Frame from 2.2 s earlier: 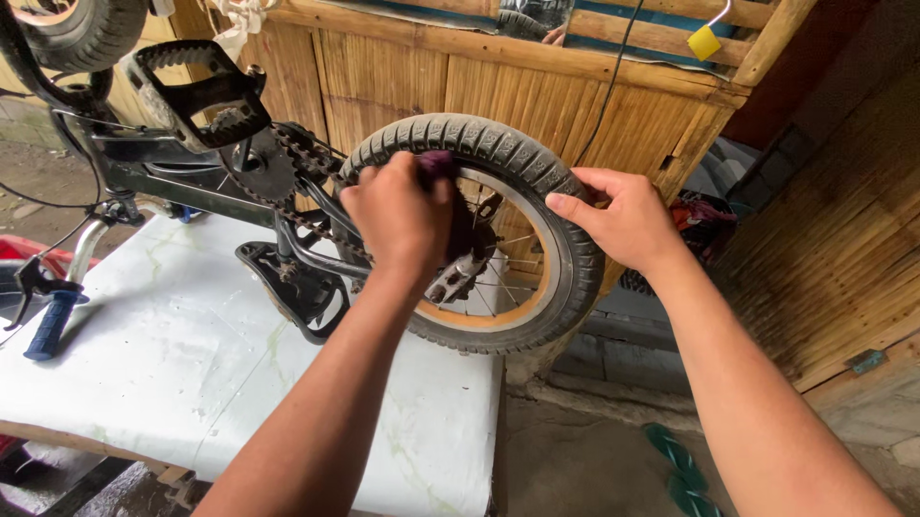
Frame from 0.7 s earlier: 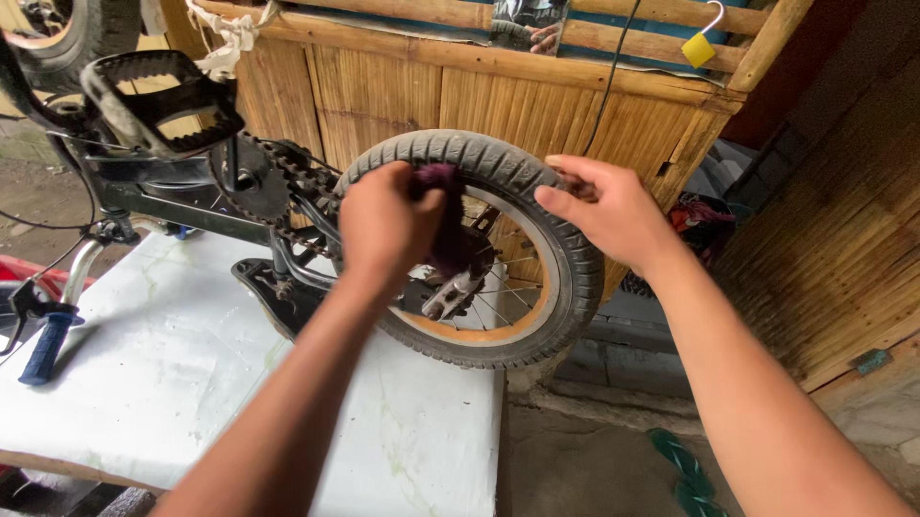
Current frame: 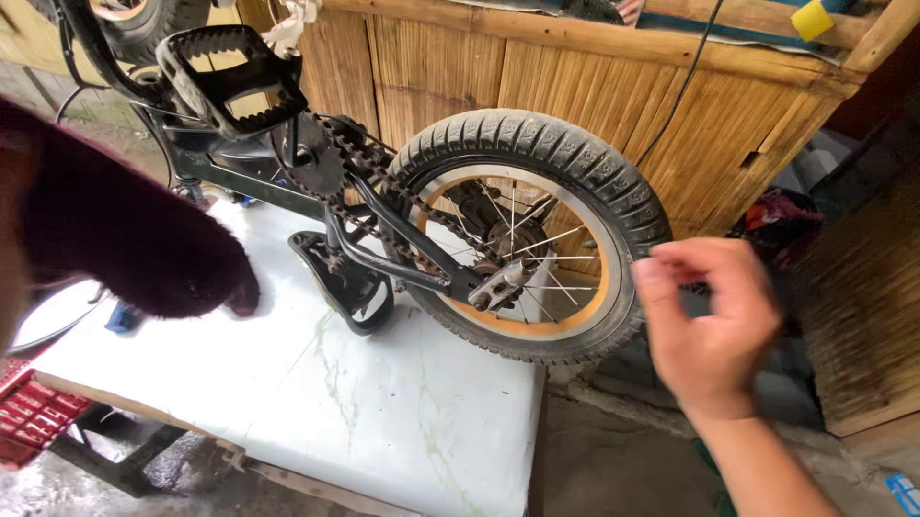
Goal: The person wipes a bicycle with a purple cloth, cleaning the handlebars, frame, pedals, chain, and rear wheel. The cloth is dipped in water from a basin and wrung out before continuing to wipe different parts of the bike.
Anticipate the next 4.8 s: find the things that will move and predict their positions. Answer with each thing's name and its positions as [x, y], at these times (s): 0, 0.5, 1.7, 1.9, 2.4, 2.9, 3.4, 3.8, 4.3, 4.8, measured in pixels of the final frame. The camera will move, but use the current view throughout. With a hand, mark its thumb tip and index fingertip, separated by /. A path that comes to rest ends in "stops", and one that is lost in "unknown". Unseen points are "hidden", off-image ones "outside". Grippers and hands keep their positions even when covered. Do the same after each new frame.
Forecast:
purple cloth: [129, 223] [223, 348] [557, 264] [527, 266] [423, 242] [377, 221] [317, 240] [361, 233] [369, 263] [447, 307]
left hand: [160, 243]/[140, 241] [220, 338]/[201, 340] [568, 273]/[537, 260] [495, 246]/[497, 254] [420, 219]/[411, 238] [448, 233]/[398, 233] [343, 238]/[345, 254] [339, 274]/[338, 263] [374, 309]/[375, 309] [432, 293]/[449, 286]
right hand: [644, 265]/[663, 258] [351, 404]/[372, 389] [584, 282]/[579, 265] [558, 282]/[561, 258] [521, 274]/[524, 269] [516, 271]/[521, 262] [518, 264]/[517, 254] [532, 271]/[531, 262] [531, 279]/[527, 268] [524, 276]/[520, 266]

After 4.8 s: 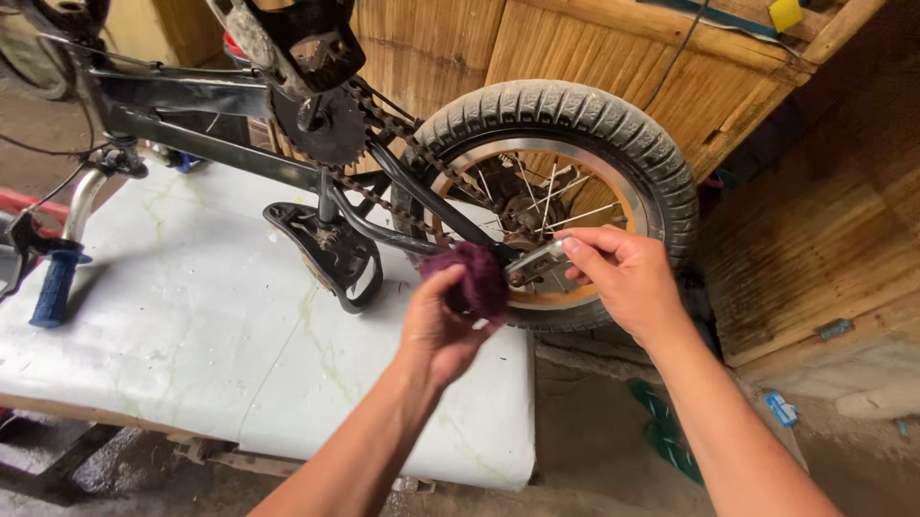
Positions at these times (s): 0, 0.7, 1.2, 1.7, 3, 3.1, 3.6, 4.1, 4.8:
purple cloth: [470, 280] [429, 281] [480, 326] [546, 283] [650, 157] [702, 226] [676, 225] [689, 249] [673, 226]
bicycle rear wheel with orange rim: [546, 205] [546, 205] [546, 205] [546, 205] [569, 208] [563, 207] [580, 218] [603, 214] [624, 213]
left hand: [456, 266]/[468, 259] [416, 262]/[428, 250] [445, 293]/[436, 287] [496, 299]/[504, 278] [677, 169]/[640, 159] [707, 211]/[669, 189] [682, 215]/[652, 193] [694, 233]/[655, 216] [693, 243]/[656, 224]
right hand: [570, 246]/[559, 236] [502, 322]/[499, 321] [504, 345]/[499, 331] [556, 277]/[574, 243] [708, 238]/[694, 216] [712, 217]/[693, 195] [693, 178]/[678, 160] [707, 175]/[686, 158] [712, 177]/[691, 159]

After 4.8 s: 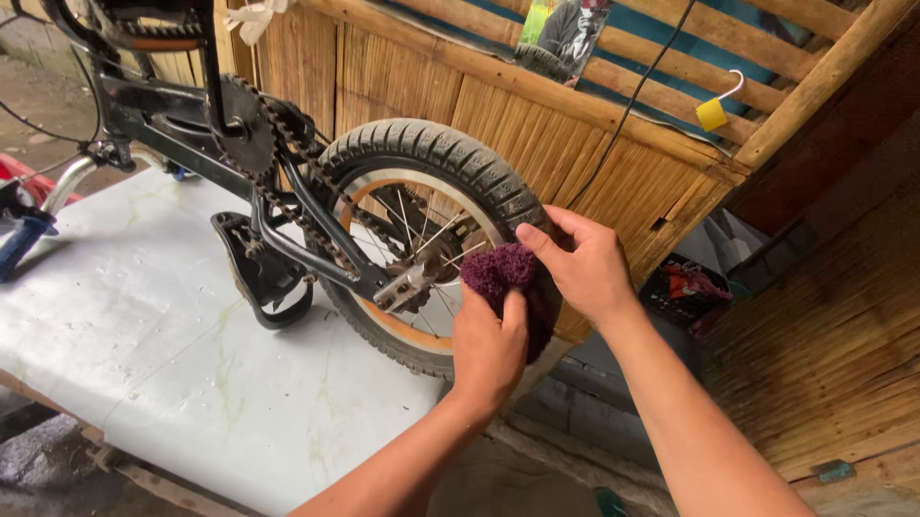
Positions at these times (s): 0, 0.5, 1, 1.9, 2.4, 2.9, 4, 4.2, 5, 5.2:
purple cloth: [503, 276] [505, 282] [500, 293] [510, 259] [487, 246] [485, 219] [448, 201] [467, 214] outside outside
left hand: [514, 294]/[493, 273] [515, 297]/[506, 275] [510, 302]/[500, 277] [508, 267]/[504, 251] [492, 249]/[486, 235] [483, 211]/[472, 208] [439, 180]/[459, 190] [461, 199]/[474, 213] [211, 198]/[226, 215] [93, 271]/[104, 289]

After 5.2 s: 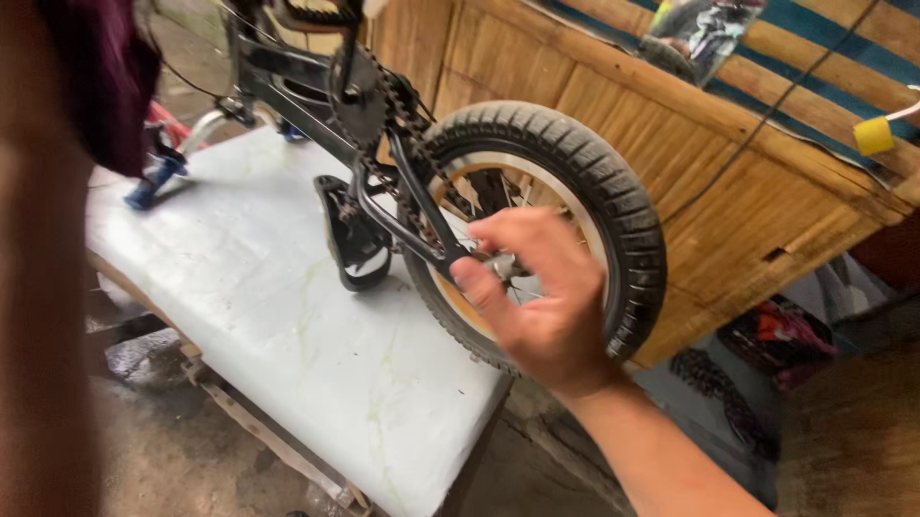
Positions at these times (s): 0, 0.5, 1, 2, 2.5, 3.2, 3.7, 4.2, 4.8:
purple cloth: [112, 79] [381, 302] [498, 210] [598, 242] [598, 279] [570, 334] [525, 345] [597, 265] [603, 304]
left hand: [229, 209]/[233, 227] [383, 279]/[389, 294] [497, 175]/[477, 159] [600, 248]/[600, 237] [610, 240]/[607, 221] [510, 272]/[498, 261] [535, 314]/[561, 324] [603, 263]/[586, 242] [601, 318]/[581, 286]
right hand: [463, 266]/[478, 236] [475, 299]/[479, 278] [629, 258]/[671, 228] [616, 249]/[647, 212] [647, 281]/[620, 268] [632, 281]/[615, 307] [552, 336]/[567, 301] [637, 321]/[635, 308] [641, 309]/[639, 299]

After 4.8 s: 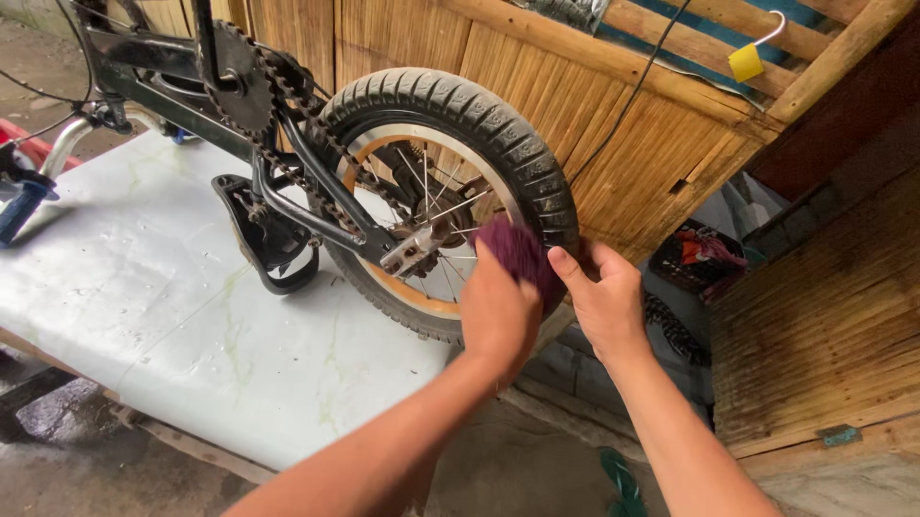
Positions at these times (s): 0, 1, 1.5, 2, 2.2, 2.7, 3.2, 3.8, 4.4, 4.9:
purple cloth: [517, 253] [507, 220] [498, 221] [496, 241] [497, 242] [511, 262] [516, 277] [528, 232] [422, 126] [535, 271]
left hand: [518, 268]/[494, 239] [514, 187]/[534, 201] [495, 183]/[509, 178] [509, 226]/[521, 218] [505, 235]/[516, 223] [522, 293]/[515, 249] [535, 283]/[518, 252] [543, 242]/[531, 217] [525, 203]/[514, 191] [554, 286]/[525, 246]
right hand: [552, 250]/[551, 241] [553, 247]/[554, 236] [550, 244]/[553, 240] [551, 247]/[556, 239] [556, 244]/[556, 233] [555, 233]/[556, 228] [553, 221]/[557, 208] [556, 214]/[559, 199] [562, 268]/[557, 256] [550, 191]/[545, 185]

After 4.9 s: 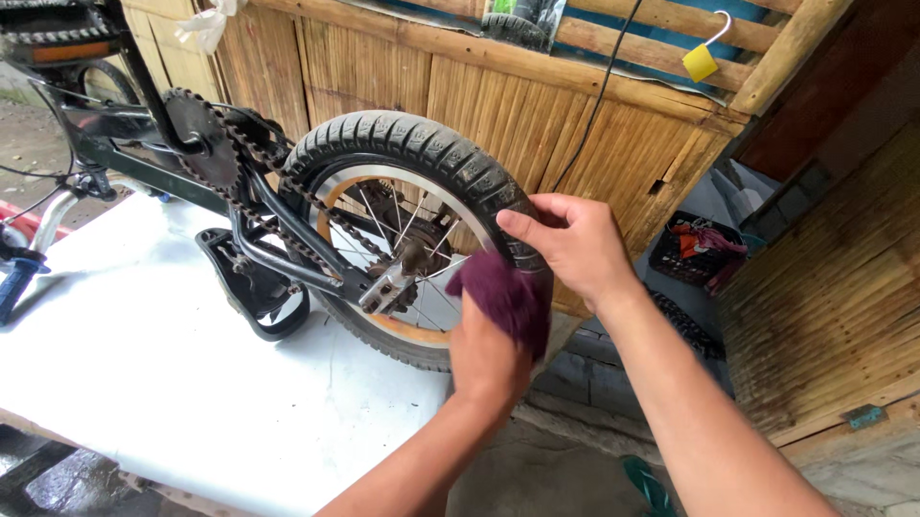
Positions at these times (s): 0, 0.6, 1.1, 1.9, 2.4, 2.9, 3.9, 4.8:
purple cloth: [506, 294] [455, 216] [501, 294] [487, 287] [495, 306] [497, 304] [283, 352] [394, 398]
left hand: [526, 306]/[493, 271] [456, 207]/[449, 182] [521, 295]/[496, 276] [490, 282]/[487, 270] [482, 296]/[482, 279] [487, 300]/[488, 295] [255, 334]/[266, 345] [378, 362]/[401, 363]
right hand: [505, 217]/[503, 211] [519, 242]/[520, 236] [524, 245]/[520, 237] [507, 223]/[506, 220] [509, 226]/[509, 220] [520, 246]/[517, 237] [406, 416]/[417, 414] [407, 345]/[382, 369]

